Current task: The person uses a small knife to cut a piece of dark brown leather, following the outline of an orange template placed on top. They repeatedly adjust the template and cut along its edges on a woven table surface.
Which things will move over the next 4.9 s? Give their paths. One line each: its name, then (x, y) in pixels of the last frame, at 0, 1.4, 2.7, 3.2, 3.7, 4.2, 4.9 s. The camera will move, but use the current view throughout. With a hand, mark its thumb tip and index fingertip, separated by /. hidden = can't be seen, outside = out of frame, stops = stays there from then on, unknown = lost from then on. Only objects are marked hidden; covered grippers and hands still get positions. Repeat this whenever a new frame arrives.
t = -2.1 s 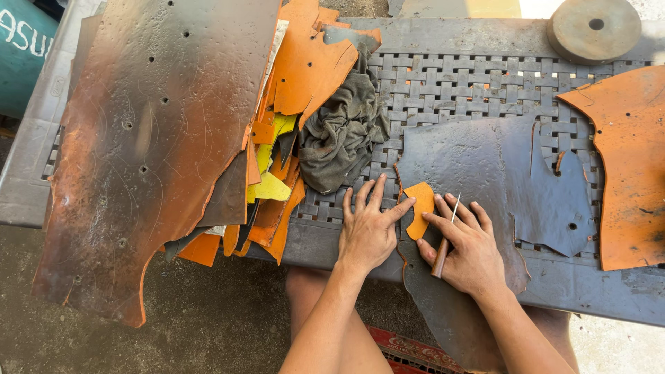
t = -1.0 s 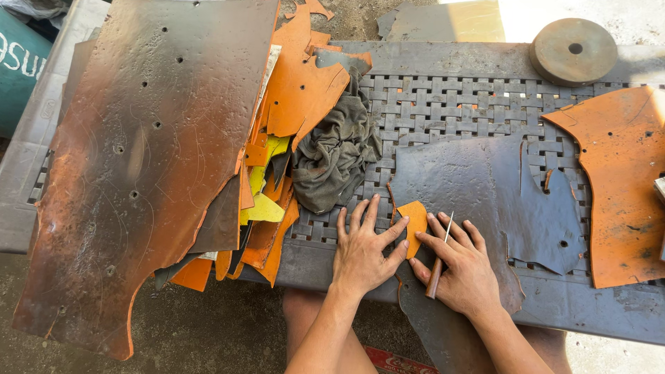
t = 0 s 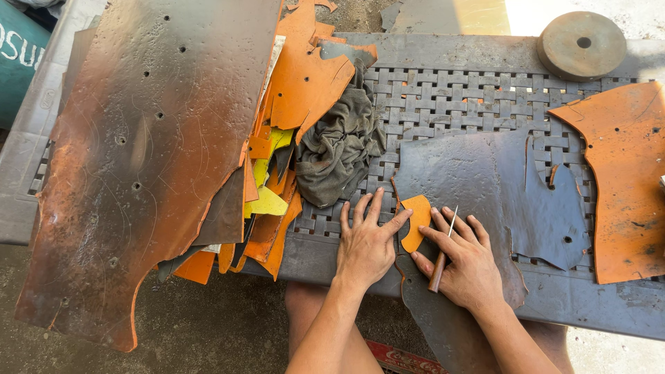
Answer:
left hand: (389, 231)/(410, 211) (395, 233)/(410, 212) (394, 232)/(406, 203) (416, 250)/(413, 211) (423, 253)/(411, 208) (421, 245)/(412, 211) (420, 245)/(412, 210)
right hand: (415, 257)/(424, 227) (419, 254)/(424, 229) (426, 237)/(434, 224) (426, 245)/(432, 225) (431, 243)/(435, 224) stops

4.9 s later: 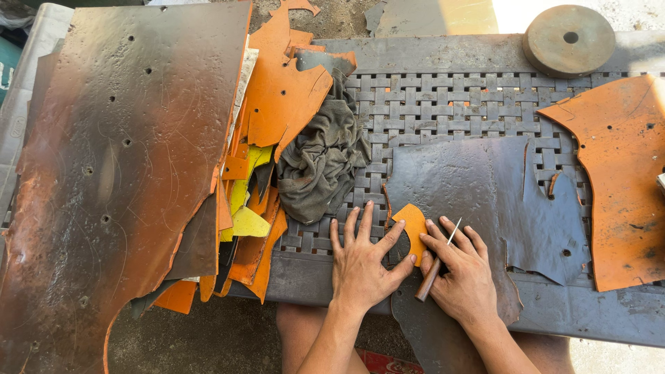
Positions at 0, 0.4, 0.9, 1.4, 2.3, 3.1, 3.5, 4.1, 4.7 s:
small wooden-handled knife: (437, 263) (437, 263) (438, 264) (437, 266) (433, 270) (449, 171) (465, 204) (462, 307) (421, 321)
left hand: (412, 260)/(403, 224) (412, 261)/(403, 223) (396, 250)/(402, 222) (398, 251)/(402, 224) (410, 263)/(403, 233) (401, 256)/(404, 227) (403, 249)/(402, 232) (408, 238)/(406, 240) (421, 234)/(423, 235)
right hand: (423, 255)/(423, 236) (422, 256)/(423, 236) (423, 256)/(424, 238) (423, 258)/(424, 240) (420, 265)/(424, 243) (426, 165)/(427, 188) (440, 190)/(441, 208) (443, 286)/(440, 281) (405, 303)/(412, 285)

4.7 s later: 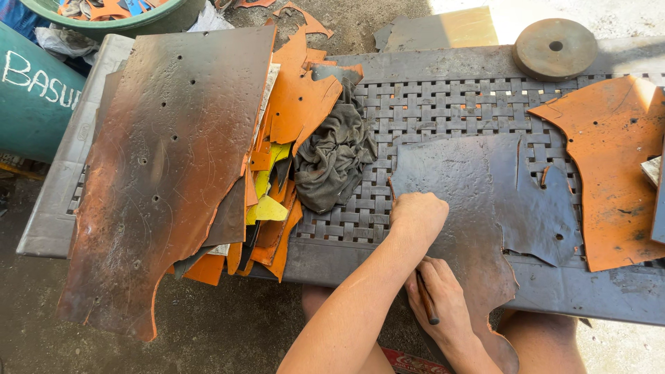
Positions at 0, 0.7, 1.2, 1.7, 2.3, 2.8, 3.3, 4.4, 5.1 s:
small orange curved template: (413, 212) (408, 208) (417, 226) (416, 229) (423, 233) (422, 224) (414, 221) (431, 247) (436, 212)
small wooden-handled knife: (424, 293) (446, 294) (427, 189) (410, 191) (387, 206) (421, 165) (453, 147) (479, 277) (463, 245)
left hand: (424, 220)/(427, 221) (424, 228)/(429, 226) (452, 235)/(444, 232) (451, 243)/(442, 238) (448, 241)/(438, 235) (435, 235)/(427, 229) (441, 234)/(432, 228) (425, 268)/(414, 232) (429, 231)/(429, 206)
right hand: (409, 277)/(415, 261) (435, 268)/(438, 259) (405, 190)/(414, 198) (389, 208)/(403, 218) (380, 210)/(391, 206) (401, 168)/(403, 180) (431, 148)/(443, 163) (453, 277)/(459, 251) (439, 244)/(444, 221)

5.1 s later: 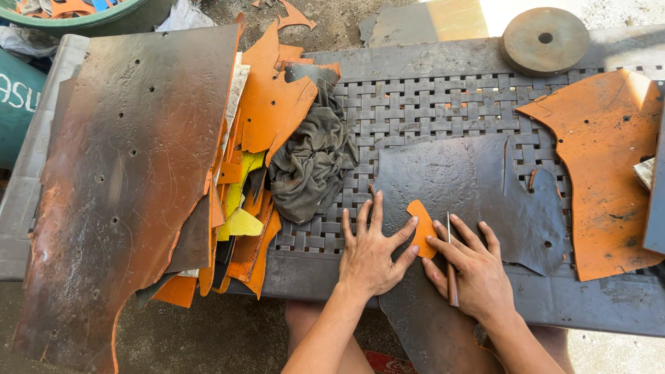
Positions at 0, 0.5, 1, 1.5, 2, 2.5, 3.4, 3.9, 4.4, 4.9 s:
small wooden-handled knife: (451, 264) (450, 262) (451, 260) (452, 260) (452, 260) (451, 260) (448, 261) (485, 215) (463, 201) (461, 277)
left hand: (416, 248)/(416, 220) (415, 246)/(414, 220) (402, 243)/(415, 218) (401, 243)/(416, 219) (402, 243)/(416, 219) (401, 243)/(415, 220) (423, 254)/(414, 216) (417, 244)/(417, 216) stops
right hand: (426, 262)/(431, 238) (425, 261)/(431, 237) (426, 260)/(432, 237) (428, 260)/(433, 237) (428, 259)/(432, 237) (428, 260)/(432, 237) (426, 264)/(431, 238) (457, 201)/(443, 204) (439, 193)/(433, 201) (445, 254)/(452, 259)

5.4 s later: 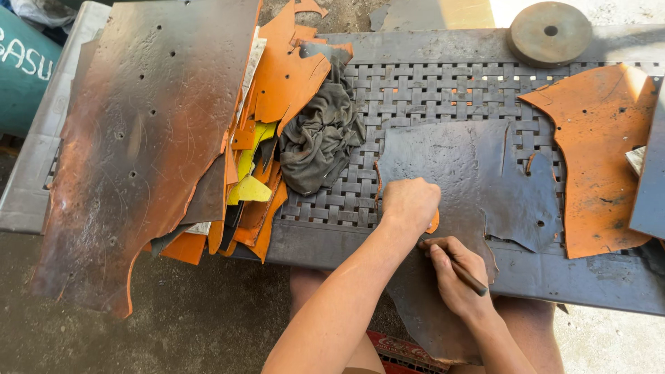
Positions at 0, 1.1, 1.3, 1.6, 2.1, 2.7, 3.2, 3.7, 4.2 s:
small orange curved template: (429, 215) (415, 206) (418, 212) (420, 211) (423, 213) (425, 209) (423, 210) (413, 238) (431, 244)
small wooden-handled knife: (455, 267) (450, 166) (411, 170) (407, 173) (408, 173) (418, 148) (434, 140) (523, 231) (526, 244)
left hand: (420, 217)/(420, 210) (445, 217)/(444, 213) (447, 221)/(444, 216) (452, 224)/(447, 219) (452, 223)/(443, 216) (451, 219)/(438, 210) (447, 218)/(435, 211) (407, 265)/(409, 240) (410, 250)/(426, 231)
right hand: (438, 247)/(430, 245) (417, 166)/(426, 177) (388, 185)/(410, 190) (388, 190)/(405, 197) (393, 189)/(404, 189) (393, 151)/(409, 167) (413, 139)/(427, 155) (505, 204)/(494, 214) (509, 221)/(500, 223)

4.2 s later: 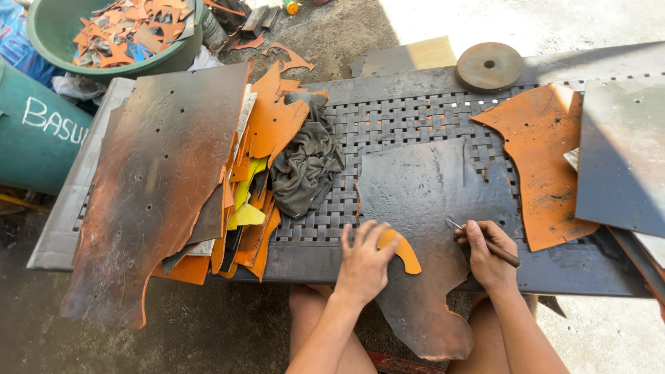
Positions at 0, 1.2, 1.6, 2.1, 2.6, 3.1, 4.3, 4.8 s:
small orange curved template: (402, 249) (415, 206) stops
small wooden-handled knife: (486, 244) (440, 229) stops
left hand: (385, 256)/(397, 238) (409, 220)/(411, 203) stops
right hand: (468, 224)/(464, 228) (418, 236)/(423, 209) stops

